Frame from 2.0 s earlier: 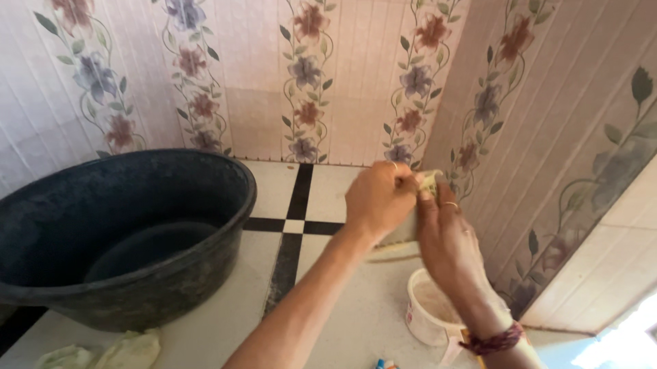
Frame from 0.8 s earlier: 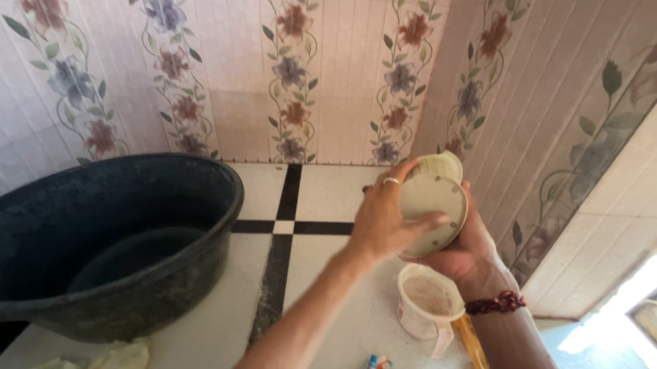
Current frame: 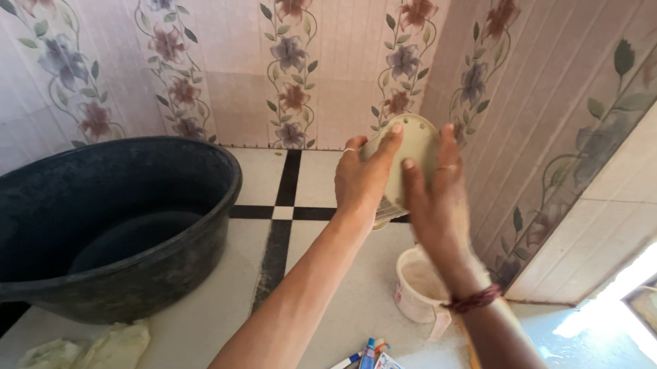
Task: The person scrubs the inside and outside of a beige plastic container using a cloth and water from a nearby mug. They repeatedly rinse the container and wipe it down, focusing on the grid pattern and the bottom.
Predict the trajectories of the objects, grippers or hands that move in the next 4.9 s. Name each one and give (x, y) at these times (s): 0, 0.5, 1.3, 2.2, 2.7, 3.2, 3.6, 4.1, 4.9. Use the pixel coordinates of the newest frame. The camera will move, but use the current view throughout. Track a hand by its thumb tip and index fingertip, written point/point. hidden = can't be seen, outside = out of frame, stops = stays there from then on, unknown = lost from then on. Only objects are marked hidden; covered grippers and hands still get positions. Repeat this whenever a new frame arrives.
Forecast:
beige plastic lattice container: (402, 169) (395, 173) (391, 172) (414, 186) (404, 171) (403, 171) (413, 170) (412, 175) (430, 163)
left hand: (402, 129)/(373, 141) (388, 127)/(380, 144) (393, 128)/(382, 136) (416, 142)/(411, 139) (397, 130)/(399, 123) (404, 127)/(401, 119) (409, 136)/(408, 122) (417, 143)/(410, 125) (429, 203)/(398, 100)
right hand: (412, 158)/(440, 137) (381, 181)/(438, 137) (394, 191)/(453, 151) (432, 149)/(488, 135) (405, 185)/(427, 144) (438, 154)/(439, 138) (413, 168)/(444, 123) (405, 161)/(441, 123) (472, 141)/(433, 144)

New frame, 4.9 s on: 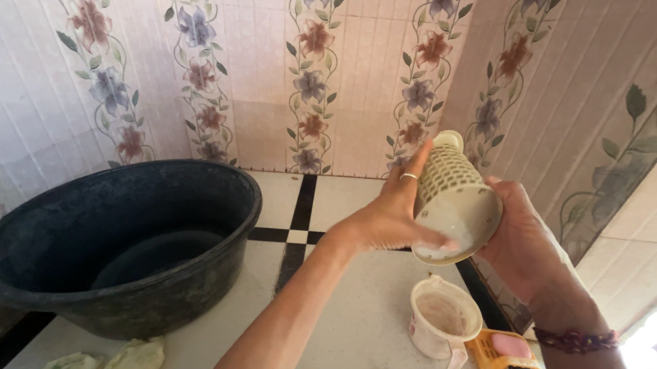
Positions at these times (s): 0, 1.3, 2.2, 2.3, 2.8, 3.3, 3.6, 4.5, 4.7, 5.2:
beige plastic lattice container: (453, 198) (438, 202) (432, 199) (435, 200) (436, 213) (416, 247) (418, 239) (441, 217) (439, 221) (443, 214)
left hand: (451, 237)/(422, 137) (442, 156)/(446, 164) (416, 151)/(438, 157) (414, 147)/(439, 157) (432, 156)/(419, 164) (431, 182)/(412, 178) (433, 189)/(420, 202) (463, 200)/(466, 184) (444, 181)/(433, 190) (425, 169)/(423, 195)
right hand: (494, 179)/(455, 179) (479, 165)/(437, 176) (482, 185)/(431, 194) (490, 186)/(435, 194) (483, 193)/(453, 189) (449, 236)/(431, 220) (436, 220)/(425, 208) (486, 191)/(455, 187) (485, 187)/(450, 199) (495, 184)/(466, 197)

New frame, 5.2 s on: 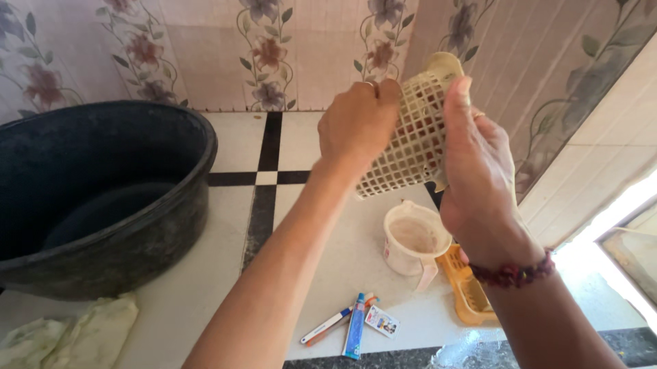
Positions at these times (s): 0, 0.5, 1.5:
beige plastic lattice container: (411, 131) (401, 147) (409, 121)
left hand: (390, 81)/(390, 114) (376, 91)/(376, 123) (388, 81)/(388, 102)
right hand: (468, 87)/(436, 109) (438, 105)/(411, 113) (448, 86)/(419, 92)

